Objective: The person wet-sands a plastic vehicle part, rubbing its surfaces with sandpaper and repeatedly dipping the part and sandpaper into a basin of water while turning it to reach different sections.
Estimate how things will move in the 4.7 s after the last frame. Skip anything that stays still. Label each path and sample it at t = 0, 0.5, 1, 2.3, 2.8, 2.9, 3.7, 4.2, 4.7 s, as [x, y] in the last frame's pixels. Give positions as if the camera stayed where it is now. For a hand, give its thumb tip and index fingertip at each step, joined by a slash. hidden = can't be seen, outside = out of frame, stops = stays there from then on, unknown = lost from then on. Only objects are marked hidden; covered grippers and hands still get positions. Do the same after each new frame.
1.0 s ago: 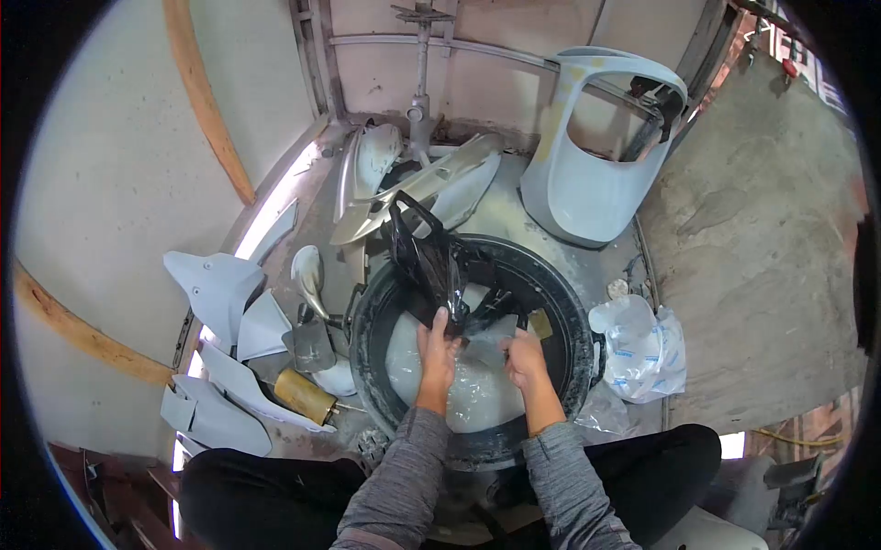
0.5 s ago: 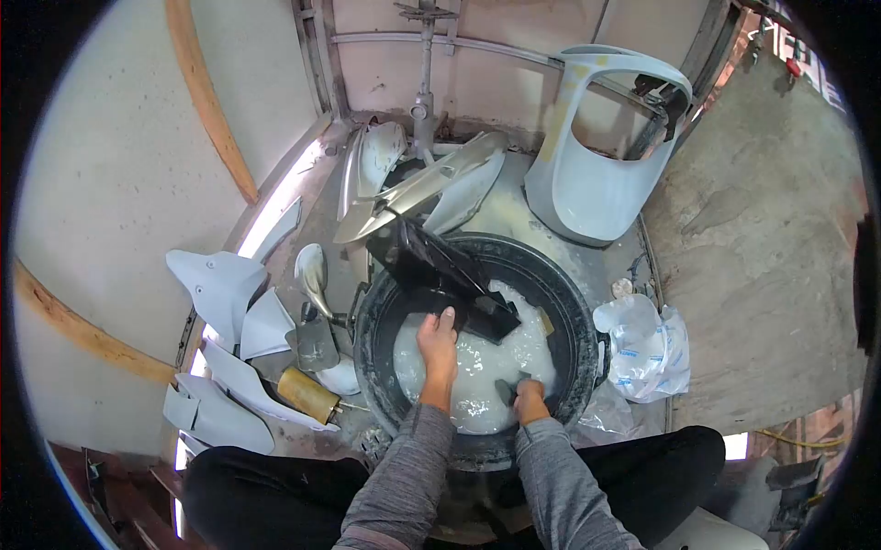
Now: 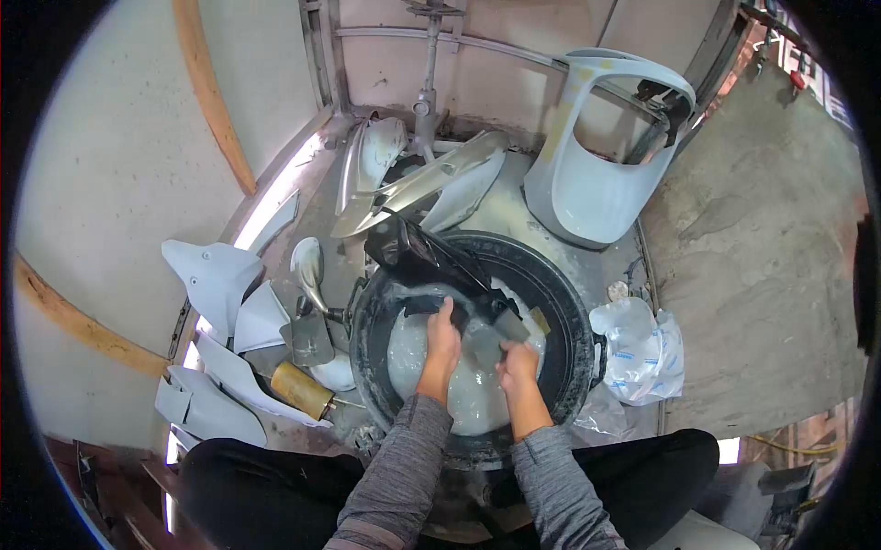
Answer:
glossy black plastic fairing: [432, 267] [430, 270] [433, 279] [424, 308] [434, 344] [431, 343] [419, 346] [425, 339] [414, 326]
gray sandpaper piece: [496, 338] [493, 336] [508, 380] [532, 336] [516, 339] [513, 317] [507, 313] [516, 334] [490, 304]
left hand: [445, 299]/[454, 302] [463, 310]/[463, 310] [463, 306]/[457, 324] [469, 268]/[434, 258] [446, 302]/[430, 295] [440, 298]/[431, 292] [456, 303]/[450, 293] [460, 308]/[446, 286] [447, 281]/[429, 264]
right hand: [503, 340]/[507, 335] [503, 338]/[505, 334] [514, 377]/[516, 383] [531, 337]/[530, 334] [527, 334]/[530, 331] [520, 314]/[517, 307] [509, 309]/[507, 304] [524, 325]/[520, 319] [497, 307]/[495, 296]

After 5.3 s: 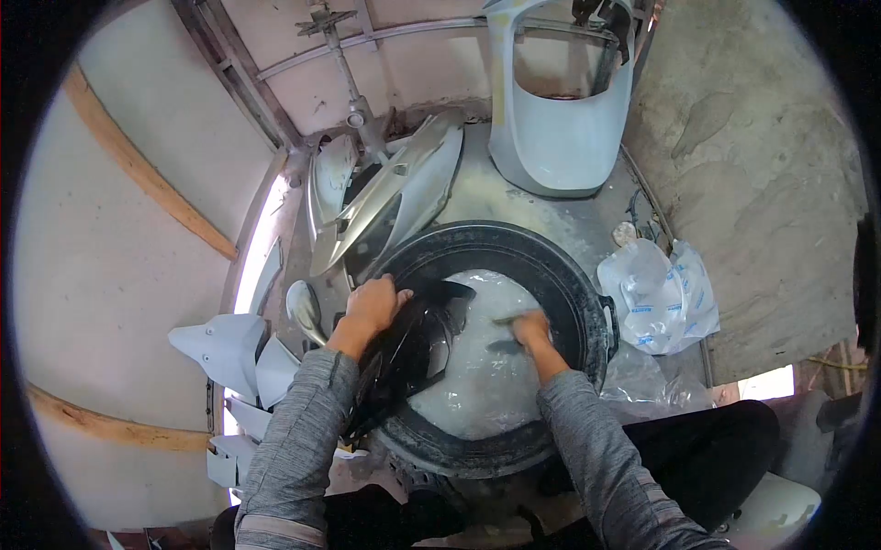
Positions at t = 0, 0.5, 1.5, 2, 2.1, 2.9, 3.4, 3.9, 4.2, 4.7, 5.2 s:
glossy black plastic fairing: [407, 351] [406, 353] [411, 367] [427, 379] [427, 377] [426, 363] [418, 366] [412, 341] [412, 336] [402, 327] [412, 315]
gray sandpaper piece: [507, 334] [521, 331] [531, 345] [405, 309] [437, 319] [510, 327] [529, 331] [528, 346] [531, 340] [464, 300] [519, 331]
left hand: [410, 293]/[388, 289] [410, 296]/[386, 293] [421, 316]/[398, 307] [431, 303]/[433, 290] [428, 304]/[413, 303] [416, 283]/[402, 281] [499, 370]/[503, 381] [426, 369]/[436, 361] [434, 359]/[441, 353] [421, 352]/[433, 343] [422, 351]/[428, 336]
right hand: [512, 321]/[517, 318] [530, 323]/[536, 321] [530, 328]/[536, 321] [417, 307]/[403, 294] [441, 308]/[425, 297] [507, 325]/[506, 315] [523, 326]/[526, 322] [531, 349]/[534, 343] [522, 339]/[517, 329] [475, 295]/[466, 284] [521, 323]/[518, 317]

